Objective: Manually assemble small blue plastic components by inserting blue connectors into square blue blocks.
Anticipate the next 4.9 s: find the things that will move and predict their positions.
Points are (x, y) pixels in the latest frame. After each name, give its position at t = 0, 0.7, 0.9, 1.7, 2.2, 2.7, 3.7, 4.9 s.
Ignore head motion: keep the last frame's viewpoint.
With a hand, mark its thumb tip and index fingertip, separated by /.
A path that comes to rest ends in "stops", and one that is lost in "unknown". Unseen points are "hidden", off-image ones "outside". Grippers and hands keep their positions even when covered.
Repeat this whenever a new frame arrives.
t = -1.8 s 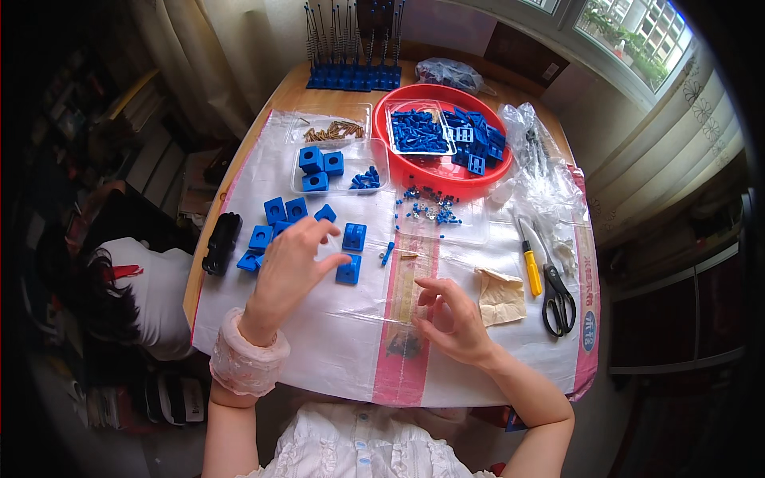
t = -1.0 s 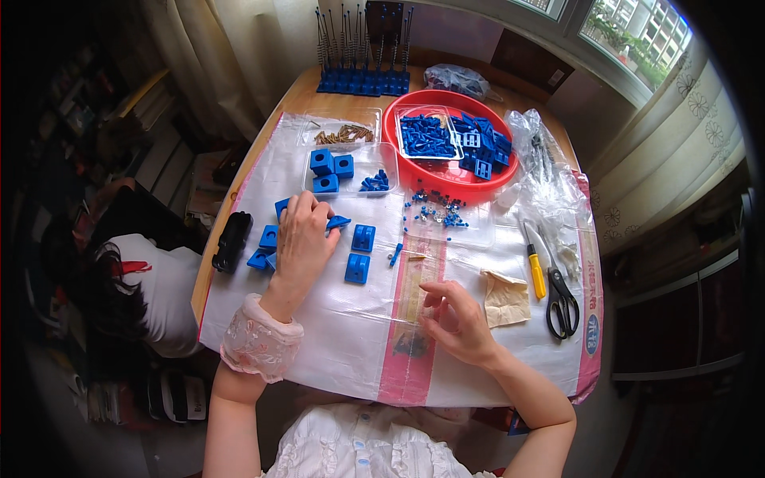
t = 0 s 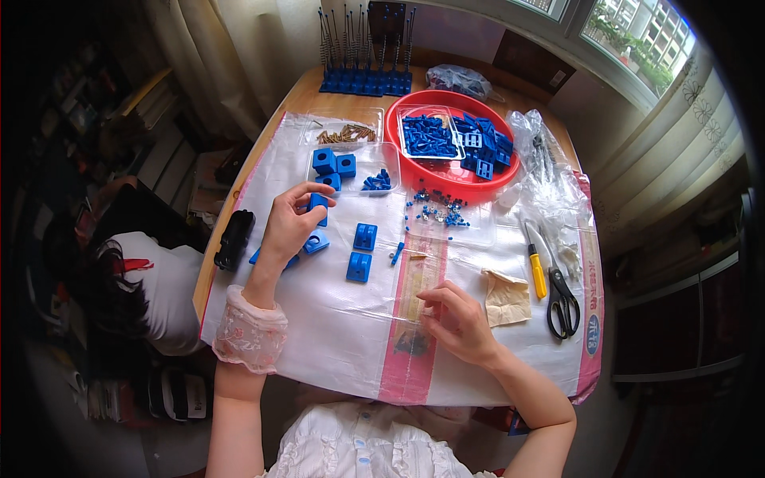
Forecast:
blue square block: (318, 208) (316, 206) (332, 219) (342, 227) stops
blue square block: (316, 241) (316, 241) hidden hidden hidden (312, 241) (338, 221) (330, 268)
left hand: (323, 210)/(332, 194) (337, 219)/(328, 189) (341, 233)/(333, 197) (342, 245)/(342, 212) (345, 245)/(344, 214) (315, 251)/(316, 228) (324, 200)/(349, 200) (326, 284)/(334, 258)

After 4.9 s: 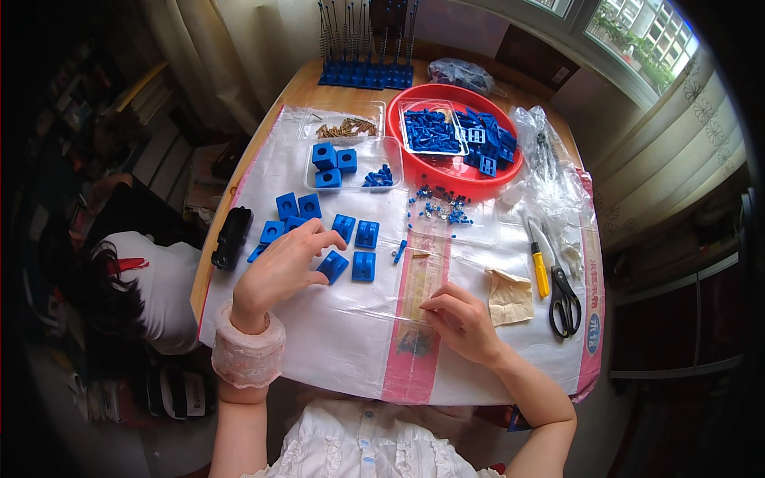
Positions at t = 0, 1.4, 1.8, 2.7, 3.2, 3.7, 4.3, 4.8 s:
blue square block: hidden hidden hidden (280, 257) (289, 259) (328, 264) (329, 284) (307, 258)
left hand: (328, 282)/(335, 256) (326, 275)/(345, 216) (338, 269)/(353, 221) (273, 260)/(271, 237) (287, 268)/(284, 254) (308, 267)/(320, 265) (314, 276)/(327, 270) (305, 263)/(299, 250)
right hand: (431, 315)/(428, 308) (367, 280)/(371, 214) (366, 276)/(366, 216) (370, 258)/(368, 214) (369, 257)/(366, 229) (330, 289)/(338, 248) (330, 302)/(329, 268) (365, 248)/(362, 217)

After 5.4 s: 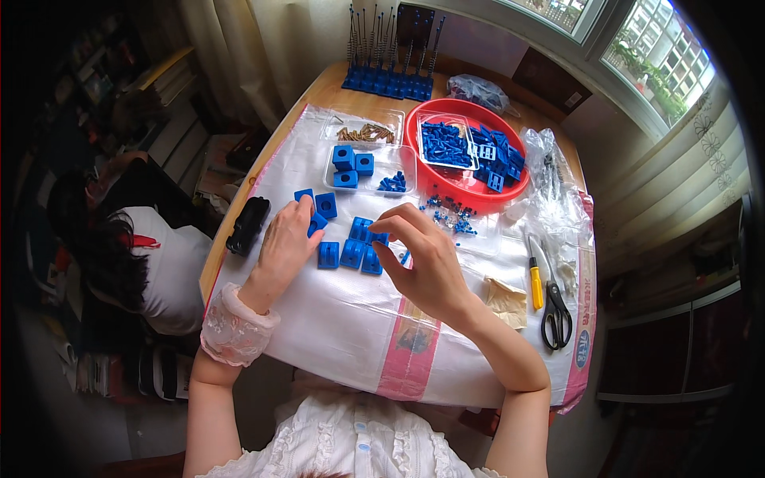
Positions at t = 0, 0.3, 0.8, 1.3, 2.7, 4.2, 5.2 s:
blue square block: (316, 222) (336, 226) (349, 251) (374, 230) (339, 225) hidden hidden
blue square block: (325, 206) (325, 206) (325, 206) (324, 206) (325, 204) (307, 244) (309, 253)
left hand: (321, 230)/(310, 211) (334, 224)/(330, 214) (341, 239)/(356, 238) (318, 216)/(322, 197) (312, 196)/(321, 201) (302, 255)/(307, 236) (278, 255)/(272, 240)
right hand: (380, 246)/(379, 232) (371, 253)/(373, 225) (352, 274)/(355, 232) (376, 249)/(384, 218) (340, 236)/(347, 212) (317, 266)/(318, 235) (320, 265)/(320, 242)

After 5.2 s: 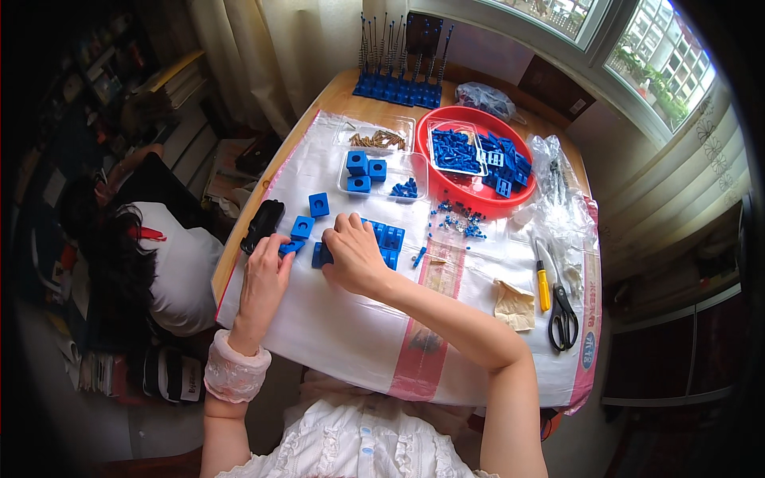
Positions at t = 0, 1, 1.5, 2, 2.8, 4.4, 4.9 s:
blue square block: (290, 247) (340, 214) (332, 224) stops
blue square block: (302, 227) (302, 227) (304, 228) (307, 228) (311, 247) (307, 252) (307, 252)
left hand: (291, 256)/(286, 242) (291, 246)/(298, 238) (296, 243)/(304, 219) (299, 233)/(305, 225) (309, 252)/(314, 229) (315, 210)/(322, 180) (328, 226)/(337, 198)
right hand: (332, 268)/(333, 244) (334, 231)/(342, 208) (335, 232)/(345, 219) (331, 230)/(328, 209) (316, 234)/(316, 241) (452, 307)/(447, 301) (450, 307)/(445, 300)

